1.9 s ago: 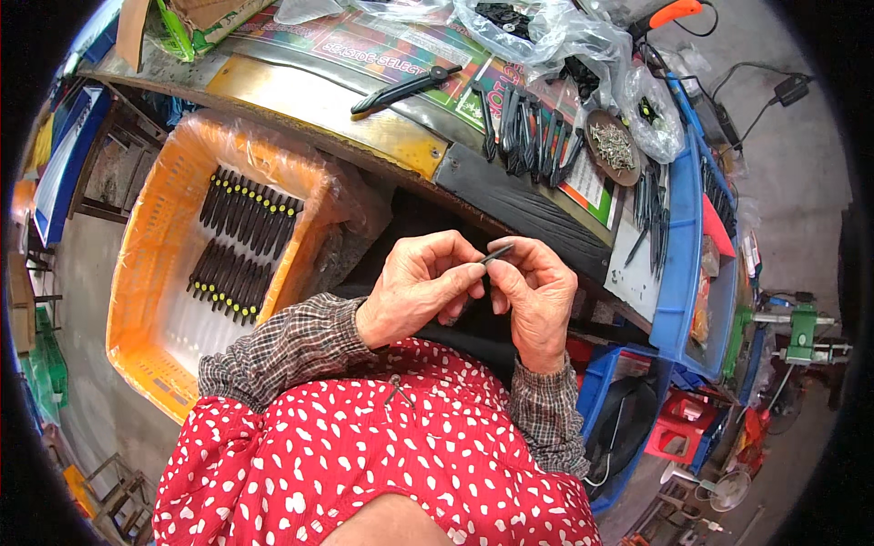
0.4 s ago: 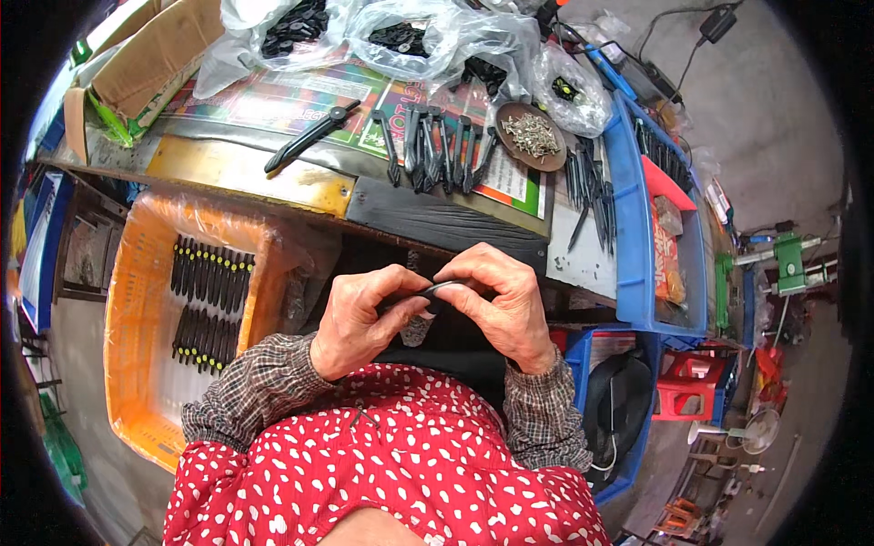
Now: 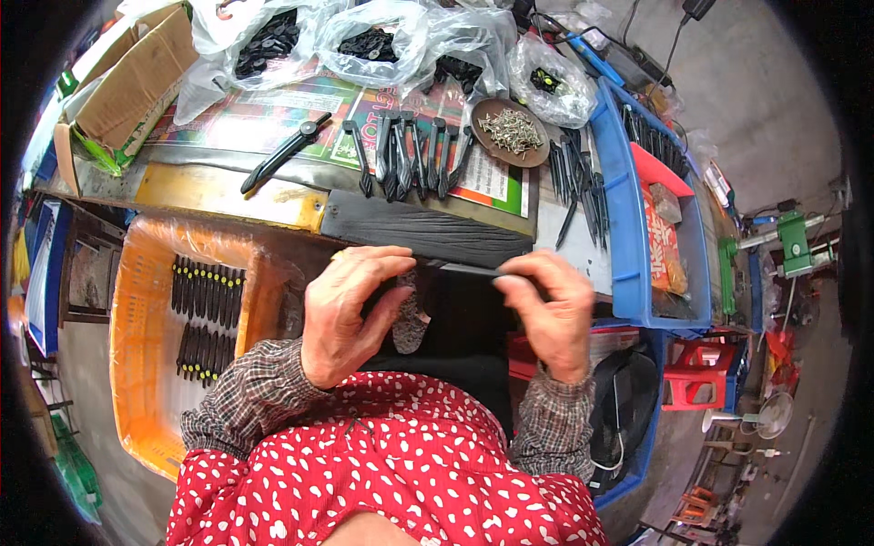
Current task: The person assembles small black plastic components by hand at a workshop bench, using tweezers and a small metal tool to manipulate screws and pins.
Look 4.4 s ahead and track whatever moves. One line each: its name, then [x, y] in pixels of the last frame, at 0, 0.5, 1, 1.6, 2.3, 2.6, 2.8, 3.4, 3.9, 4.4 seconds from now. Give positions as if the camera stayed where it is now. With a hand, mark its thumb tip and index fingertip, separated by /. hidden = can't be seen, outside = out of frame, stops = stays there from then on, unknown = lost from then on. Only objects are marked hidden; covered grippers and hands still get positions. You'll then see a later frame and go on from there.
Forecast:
thin black plastic stick: [460, 268] [577, 201] [556, 196] [560, 201] [558, 212] [551, 212] hidden hidden hidden hidden
black plastic drawing compass body: [291, 146] [291, 146] [291, 146] [300, 137] [300, 131] [301, 138] [306, 155] [330, 203] [347, 257] [351, 245]
left hand: [402, 289]/[408, 267] [380, 290]/[389, 275] [294, 201]/[297, 188] [306, 150]/[298, 126] [303, 144]/[298, 126] [311, 146]/[307, 119] [318, 161]/[311, 130] [318, 208]/[332, 191] [332, 237]/[351, 225] [342, 241]/[354, 227]
right hand: [505, 279]/[509, 272] [580, 207]/[588, 210] [556, 208]/[567, 201] [555, 203]/[568, 199] [551, 200]/[562, 196] [542, 201]/[553, 193] [528, 200]/[539, 191] [487, 216]/[496, 209] [427, 249]/[431, 235] [497, 206]/[502, 196]

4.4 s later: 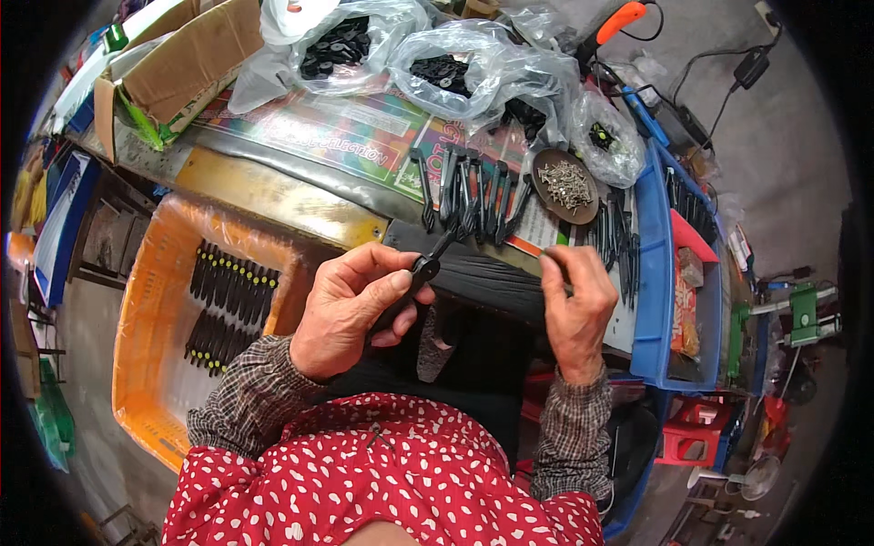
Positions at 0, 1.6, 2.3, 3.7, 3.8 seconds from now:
black plastic drawing compass body: [412, 281] [422, 253] [419, 258] [440, 274] [441, 275]
small round black and yellow cap: hidden [599, 136] [573, 176] [460, 272] [460, 273]
left hand: [404, 276]/[416, 263] [408, 268]/[418, 245] [406, 266]/[415, 251] [422, 283]/[432, 273] [423, 284]/[433, 274]
right hand: [548, 261]/[555, 253] [601, 146]/[606, 143] [576, 179]/[576, 164] [456, 286]/[472, 259] [457, 288]/[471, 261]

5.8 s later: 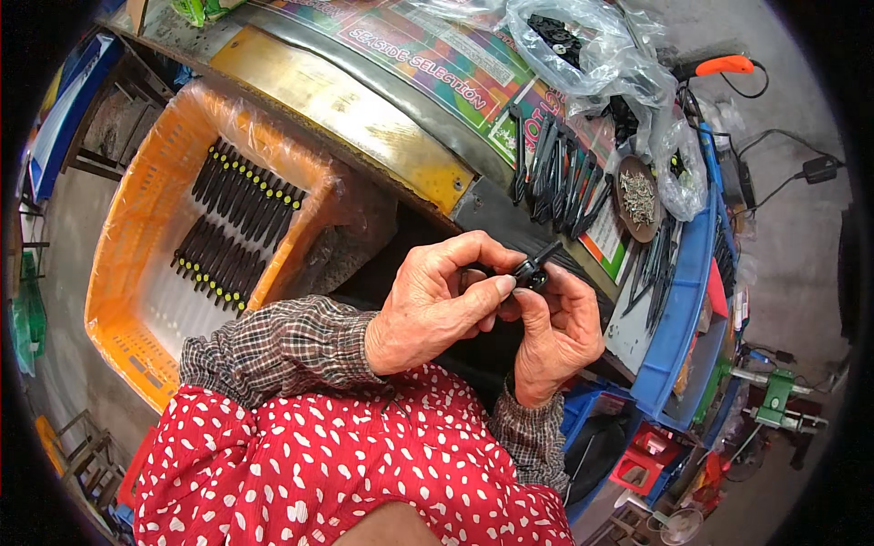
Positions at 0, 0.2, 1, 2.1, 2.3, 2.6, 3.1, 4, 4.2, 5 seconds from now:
black plastic drawing compass body: [520, 273] [521, 274] [519, 279] [519, 273] [520, 274] [520, 274] [519, 282] [520, 292] [520, 290] [520, 280]
left hand: [508, 282]/[518, 270] [508, 283]/[518, 271] [495, 289]/[515, 264] [494, 292]/[509, 269] [490, 289]/[514, 267] [496, 295]/[513, 272] [496, 303]/[514, 277] [496, 311]/[516, 283] [496, 307]/[516, 283] [496, 300]/[514, 275]
right hand: [520, 287]/[547, 265] [518, 289]/[547, 268] [516, 288]/[541, 272] [516, 283]/[530, 274] [516, 281]/[528, 275] [519, 279]/[526, 277] [525, 285]/[530, 282] [528, 293]/[546, 287] [522, 294]/[544, 283] [516, 287]/[542, 275]

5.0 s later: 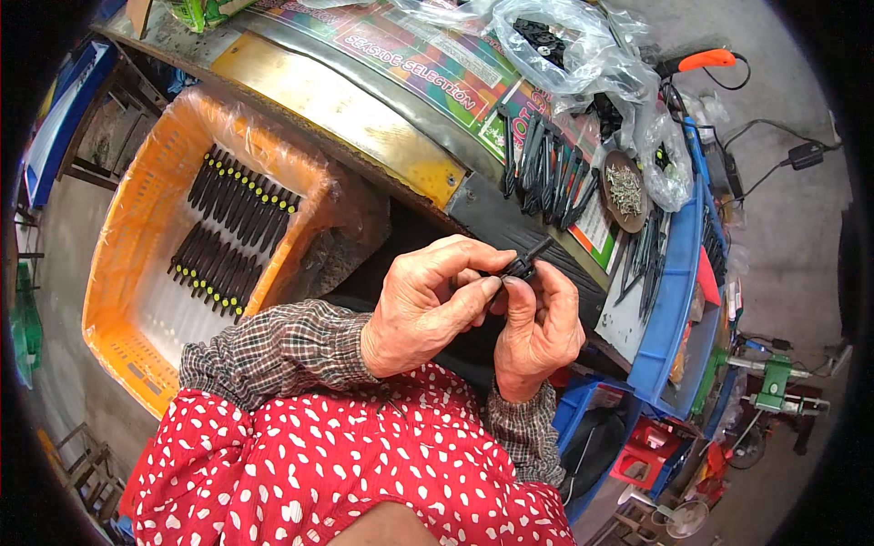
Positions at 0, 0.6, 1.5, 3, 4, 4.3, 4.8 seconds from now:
black plastic drawing compass body: [513, 269] [511, 266] [508, 264] [502, 296] [501, 279] [497, 277] [497, 272]
small round black and yellow cap: [524, 272] [521, 269] [518, 267] [509, 301] [511, 284] [508, 282] [507, 276]
left hand: [491, 287]/[507, 263] [488, 286]/[504, 262] [488, 282]/[501, 261] [475, 303]/[500, 291] [481, 290]/[500, 272] [481, 285]/[497, 270] [482, 281]/[495, 265]
right hand: [509, 275]/[535, 264] [513, 271]/[531, 262] [500, 273]/[525, 265] [510, 296]/[543, 270] [504, 295]/[532, 279] [498, 293]/[528, 273] [499, 285]/[522, 269]

